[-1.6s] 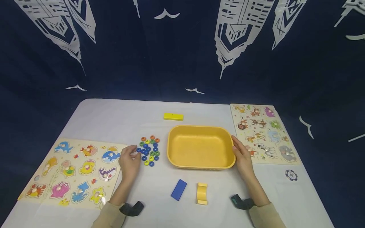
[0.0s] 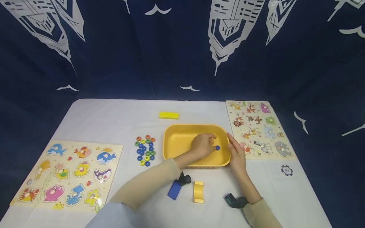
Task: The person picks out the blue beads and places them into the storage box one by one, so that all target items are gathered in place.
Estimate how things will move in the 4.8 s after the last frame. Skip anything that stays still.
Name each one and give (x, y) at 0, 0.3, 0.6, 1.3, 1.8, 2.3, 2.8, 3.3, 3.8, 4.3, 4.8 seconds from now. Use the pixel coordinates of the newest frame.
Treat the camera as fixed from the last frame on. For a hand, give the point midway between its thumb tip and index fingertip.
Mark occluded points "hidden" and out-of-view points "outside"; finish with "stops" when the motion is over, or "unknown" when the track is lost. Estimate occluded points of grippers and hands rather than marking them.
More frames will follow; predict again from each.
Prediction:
blue bead: (139, 151) (139, 151) (139, 151) (138, 151) (139, 152) (161, 135) (210, 144) (212, 146) stops
left hand: (220, 142) (203, 139) (157, 141) (141, 149) (143, 150) (166, 135) (214, 144) (215, 143) (180, 144) (143, 150) (145, 155)

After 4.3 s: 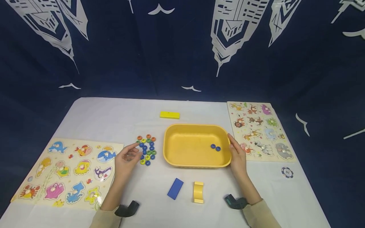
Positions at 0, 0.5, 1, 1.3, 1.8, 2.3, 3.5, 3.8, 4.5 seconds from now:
blue bead: (142, 157) (141, 157) (141, 158) (142, 152) (205, 144) hidden (213, 144) stops
blue bead: (148, 163) (148, 163) (148, 163) (148, 163) (148, 163) (148, 163) (148, 163) (150, 163) (183, 142)
left hand: (144, 149) (146, 155) (145, 158) (149, 152) (209, 145) (218, 149) (152, 158) (155, 163) (188, 142)

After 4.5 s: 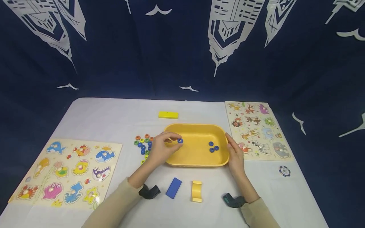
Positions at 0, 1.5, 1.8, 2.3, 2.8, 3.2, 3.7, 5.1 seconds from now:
blue bead: (180, 141) (208, 147) stops
blue bead: (151, 157) (151, 157) (151, 157) (152, 156) (152, 154) (182, 139) (202, 139) (203, 144)
left hand: (186, 142) (180, 138) (157, 143) (156, 154) (158, 155) (187, 140) (207, 140) (147, 137)

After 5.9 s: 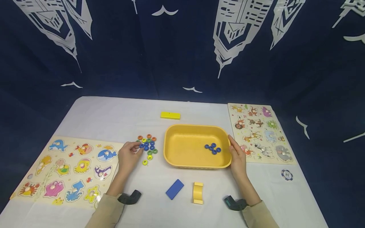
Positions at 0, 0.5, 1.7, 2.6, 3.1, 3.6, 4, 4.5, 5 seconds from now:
blue bead: (141, 146) (150, 138) (208, 150) stops
blue bead: (146, 149) (146, 149) (146, 149) (146, 149) (146, 149) (148, 149) (159, 137) (194, 137) (202, 145)
left hand: (146, 146) (155, 138) (211, 148) (155, 139) (153, 146) (153, 149) (164, 138) (199, 138) (207, 145)

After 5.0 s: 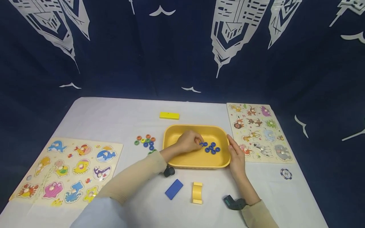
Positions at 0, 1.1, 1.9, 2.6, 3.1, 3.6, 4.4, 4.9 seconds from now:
blue bead: hidden hidden (146, 144) (179, 132) (199, 139) (201, 142) stops
left hand: (207, 145) (151, 136) (149, 145) (183, 133) (203, 139) (204, 141) (151, 136) (153, 145)

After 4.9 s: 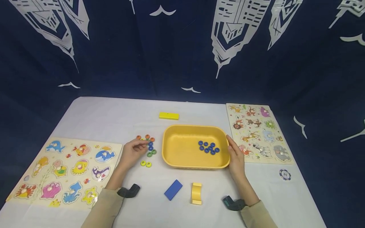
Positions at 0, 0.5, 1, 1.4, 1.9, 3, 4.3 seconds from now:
blue bead: (151, 148) (150, 148) (167, 132) (194, 139) (198, 145) stops
blue bead: (151, 144) (151, 144) (151, 144) (151, 144) (151, 144) (151, 144) (183, 137)
left hand: (152, 146) (154, 148) (172, 133) (198, 140) (202, 144) (152, 138) (187, 138)

